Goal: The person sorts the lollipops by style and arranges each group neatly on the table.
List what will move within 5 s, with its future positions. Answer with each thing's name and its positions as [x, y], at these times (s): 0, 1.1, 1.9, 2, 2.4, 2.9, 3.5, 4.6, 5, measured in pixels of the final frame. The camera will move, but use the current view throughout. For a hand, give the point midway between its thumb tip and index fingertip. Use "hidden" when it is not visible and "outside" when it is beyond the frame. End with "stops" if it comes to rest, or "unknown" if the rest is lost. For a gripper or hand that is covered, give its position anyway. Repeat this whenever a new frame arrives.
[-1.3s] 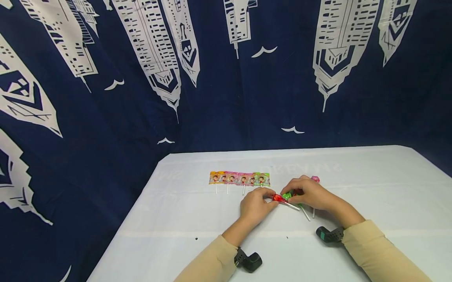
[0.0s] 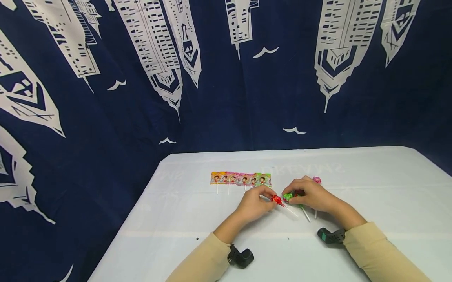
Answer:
red round lollipop: [279, 201] [235, 199] [211, 197] stops
green round lollipop: [289, 198] [289, 197] [288, 197] [289, 197] [288, 197] [289, 197] [290, 198] [287, 183] [287, 183]
left hand: [281, 200] [237, 198] [215, 194] stops
right hand: [290, 199] [290, 198] [290, 198] [290, 198] [290, 198] [290, 198] [291, 199] [290, 184] [290, 184]

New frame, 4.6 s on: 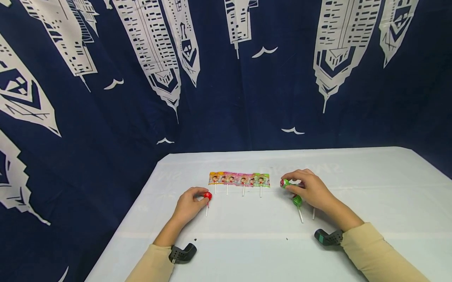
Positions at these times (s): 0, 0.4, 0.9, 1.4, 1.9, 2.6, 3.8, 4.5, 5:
green round lollipop: [286, 183] [286, 184] [285, 187] [280, 190] [265, 191] [241, 195] [219, 200] stops
right hand: [289, 184] [288, 184] [287, 184] [283, 187] [269, 188] [246, 191] [222, 197] stops

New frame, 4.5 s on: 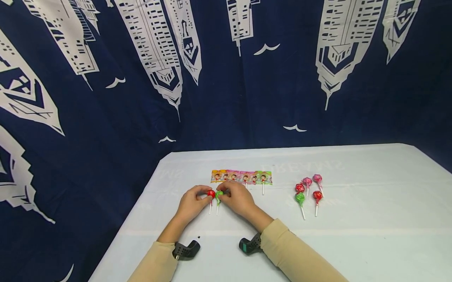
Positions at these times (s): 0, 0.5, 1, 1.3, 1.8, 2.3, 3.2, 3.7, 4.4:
right hand: [223, 194] [222, 193] [223, 191] [222, 190] [226, 193] [253, 188] [284, 173] [306, 167] [317, 174]

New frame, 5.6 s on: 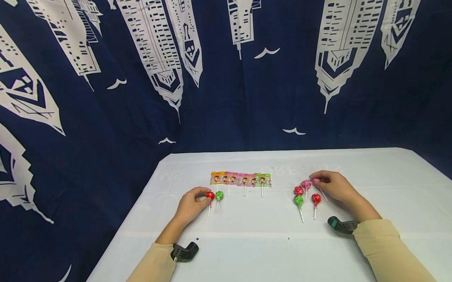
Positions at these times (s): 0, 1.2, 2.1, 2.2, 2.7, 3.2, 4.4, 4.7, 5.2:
pink round lollipop: [317, 183] [312, 175] [299, 176] [297, 176] [286, 183] [271, 186] [234, 199] [231, 198] [229, 198]
right hand: [317, 181] [312, 171] [300, 173] [298, 174] [287, 180] [272, 184] [238, 196] [234, 196] [232, 195]

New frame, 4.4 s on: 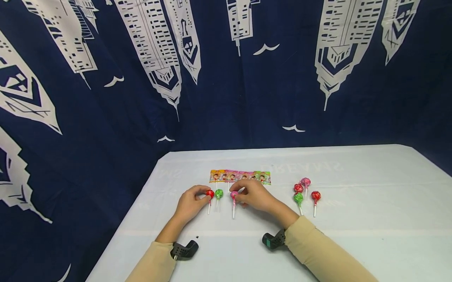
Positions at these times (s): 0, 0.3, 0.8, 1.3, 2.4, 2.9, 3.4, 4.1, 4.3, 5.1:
right hand: [237, 194] [233, 194] [232, 193] [231, 194] [230, 192] [249, 185] [268, 180] [288, 172] [293, 171] [305, 174]

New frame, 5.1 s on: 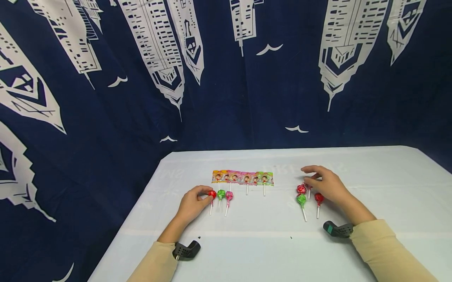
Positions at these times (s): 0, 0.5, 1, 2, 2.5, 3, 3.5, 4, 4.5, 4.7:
pink round lollipop: [309, 186] [309, 185] [308, 185] [306, 179] [298, 176] [290, 179] [280, 186] [263, 194] [247, 198] [245, 197]
right hand: [308, 175] [309, 181] [309, 183] [308, 174] [300, 171] [291, 176] [281, 184] [264, 192] [250, 195] [247, 195]

